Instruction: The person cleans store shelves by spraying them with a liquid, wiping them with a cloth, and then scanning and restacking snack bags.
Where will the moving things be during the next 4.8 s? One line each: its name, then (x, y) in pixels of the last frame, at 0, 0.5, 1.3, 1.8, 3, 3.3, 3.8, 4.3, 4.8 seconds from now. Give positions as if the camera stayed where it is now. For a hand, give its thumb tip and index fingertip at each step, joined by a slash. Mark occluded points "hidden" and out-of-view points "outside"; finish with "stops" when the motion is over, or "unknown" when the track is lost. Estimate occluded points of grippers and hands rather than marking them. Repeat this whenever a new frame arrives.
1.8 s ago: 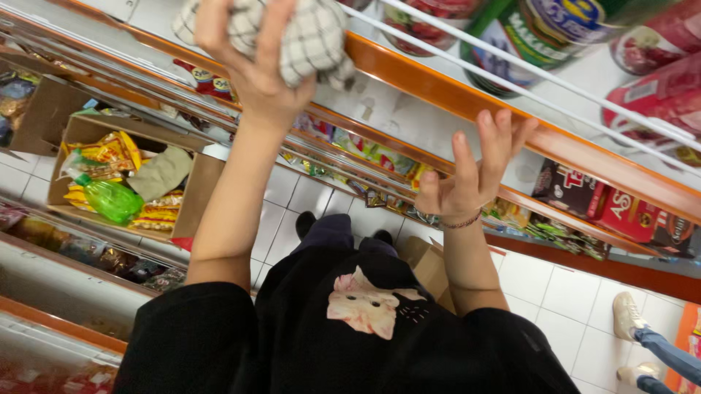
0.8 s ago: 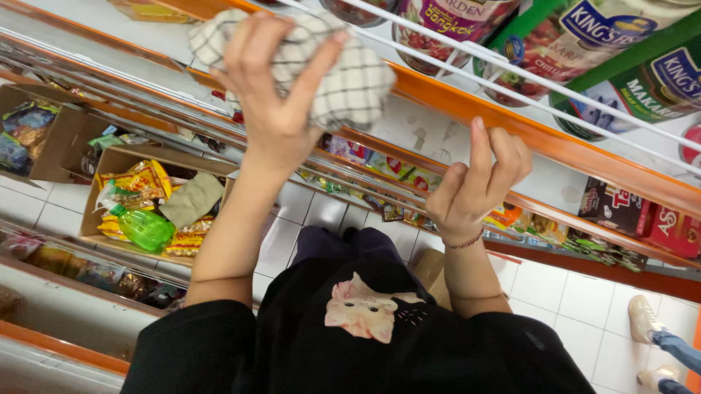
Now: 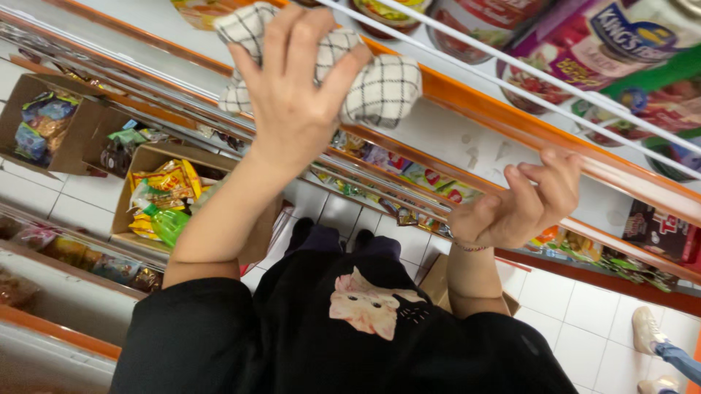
white checkered cloth: (329, 71) (190, 38) (308, 134) (297, 122) (269, 119) (324, 145) (420, 179) (502, 201) (457, 156)
left hand: (339, 71)/(355, 50) (205, 44)/(188, 6) (328, 146)/(336, 149) (314, 139)/(335, 131) (286, 131)/(298, 126) (344, 163)/(361, 150) (433, 191)/(464, 191) (515, 211)/(557, 207) (460, 184)/(473, 152)
right hand: (492, 197)/(507, 169) (359, 165)/(368, 141) (339, 167)/(350, 139) (346, 172)/(348, 151) (352, 171)/(356, 145) (372, 187)/(384, 168) (461, 228)/(481, 216) (534, 234)/(561, 219) (532, 223)/(545, 211)

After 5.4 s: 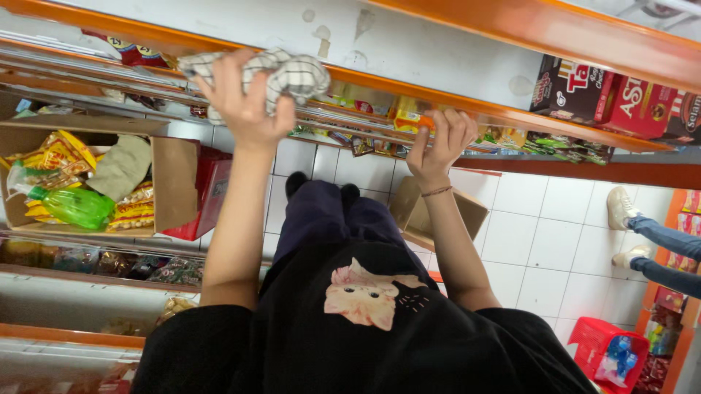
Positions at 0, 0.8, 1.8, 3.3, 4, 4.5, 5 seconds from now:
white checkered cloth: (268, 79) (181, 59) (412, 141) (528, 181) (467, 158) (439, 142) (345, 124)
left hand: (288, 92)/(272, 75) (195, 90)/(196, 57) (420, 148)/(440, 134) (528, 184)/(569, 192) (470, 173)/(481, 166) (457, 159)/(473, 152) (350, 142)/(346, 116)
right hand: (422, 127)/(429, 113) (361, 121)/(362, 106) (461, 187)/(478, 175) (570, 232)/(596, 223) (524, 205)/(538, 200) (473, 180)/(481, 174) (408, 170)/(409, 162)

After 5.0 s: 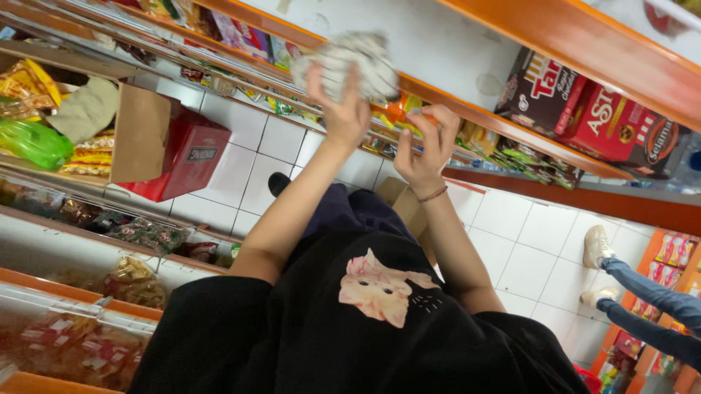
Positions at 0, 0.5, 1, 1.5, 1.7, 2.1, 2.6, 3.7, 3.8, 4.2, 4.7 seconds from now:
white checkered cloth: (350, 68) outside outside outside outside outside outside (185, 30) stops
olive green cloth: (84, 109) (84, 109) (84, 109) (84, 109) (132, 31) (173, 43) (96, 31) (134, 42) (128, 50) (46, 14) (89, 42)
yellow Gangsar peanut bag: (26, 86) (26, 86) (26, 86) (26, 86) (26, 86) (26, 86) (26, 86) outside outside outside (47, 3)
left hand: (353, 94)/(353, 60) (200, 26)/outside (140, 30)/(121, 1) (121, 63)/(107, 49) (135, 62)/(135, 57) (178, 53)/(178, 59) (92, 32)/(90, 29) (112, 51)/(127, 37) (101, 57)/(117, 41) (73, 22)/(91, 22) (102, 57)/(125, 67)
right hand: (409, 127)/(411, 115) (298, 97)/(291, 80) (131, 40)/outside outside outside outside (174, 4)/outside outside outside (136, 8)/outside outside

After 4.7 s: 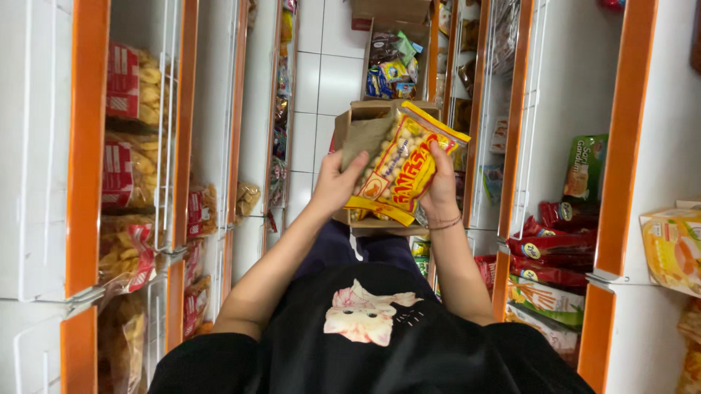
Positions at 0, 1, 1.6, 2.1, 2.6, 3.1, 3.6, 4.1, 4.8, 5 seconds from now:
white checkered cloth: (402, 139) (402, 139) (402, 139) (402, 139) (402, 139) (402, 139) (402, 139) (402, 139) (402, 139) (376, 98)
olive green cloth: (366, 140) (389, 136) (358, 208) (342, 180) (385, 213) (365, 155) (371, 117) (355, 128) (318, 85) (318, 85)
yellow Gangsar peanut bag: (406, 162) (408, 166) (444, 159) (400, 181) (425, 175) (399, 137) (368, 91) (280, 192) (375, 159) (377, 172)
left hand: (367, 157)/(368, 163) (396, 173)/(393, 133) (359, 225)/(362, 200) (379, 220)/(371, 194) (367, 228)/(393, 221) (385, 185)/(380, 142) (409, 156)/(413, 120) (356, 106)/(364, 111) (375, 119)/(386, 89) (365, 106)/(374, 87)
right hand: (434, 144)/(418, 130) (407, 153)/(389, 138) (485, 134)/(462, 103) (441, 155)/(413, 138) (444, 143)/(420, 133) (388, 157)/(373, 142) (435, 74)/(399, 61) (493, 91)/(468, 70) (480, 119)/(474, 101) (479, 122)/(477, 104)

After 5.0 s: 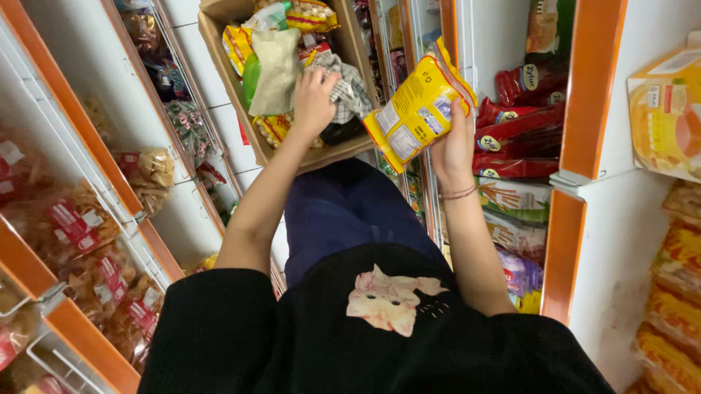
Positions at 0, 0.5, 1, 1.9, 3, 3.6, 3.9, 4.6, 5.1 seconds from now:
white checkered cloth: (342, 88) (382, 122) (421, 164) (362, 221) (419, 209) (416, 76) (423, 91) stops
yellow Gangsar peanut bag: (418, 107) (400, 93) (378, 75) (379, 98) (422, 85) (465, 107) (444, 123) (432, 158) (387, 158)
black barcode scanner: (341, 131) (341, 131) (341, 131) (341, 131) (341, 131) (341, 131) (346, 138) (358, 151) (320, 152)
left hand: (330, 99)/(338, 77) (388, 156)/(392, 96) (403, 172)/(401, 135) (350, 166)/(346, 146) (390, 175)/(397, 168) (376, 90)/(370, 41) (350, 134)/(359, 127) (332, 168)/(336, 140) (295, 170)/(306, 163)
right hand: (456, 102)/(451, 84) (403, 116)/(389, 91) (426, 97)/(390, 87) (414, 97)/(402, 67) (473, 66)/(437, 46) (536, 91)/(499, 64) (489, 130)/(469, 95) (444, 145)/(393, 133) (406, 161)/(381, 123)

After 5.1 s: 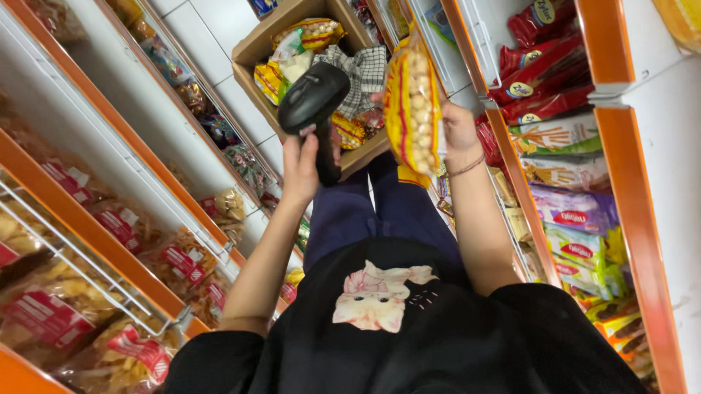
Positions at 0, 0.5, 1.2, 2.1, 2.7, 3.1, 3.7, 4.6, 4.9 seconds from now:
yellow Gangsar peanut bag: (414, 107) (407, 70) (397, 56) (463, 73) (436, 91) (457, 80) (504, 78) outside outside
black barcode scanner: (314, 107) (337, 142) (373, 144) (386, 72) (382, 64) (382, 64) (382, 64) hidden hidden
left hand: (313, 136)/(329, 127) (354, 173)/(344, 153) (386, 173)/(370, 142) (372, 102)/(367, 67) (386, 83)/(389, 79) (406, 122)/(405, 69) (459, 91)/(467, 28) outside outside
right hand: (435, 107)/(405, 68) (405, 101)/(404, 63) (382, 95)/(423, 42) (444, 107)/(490, 65) (448, 114)/(437, 90) (497, 94)/(585, 71) (469, 117)/(517, 80) (549, 0)/outside outside

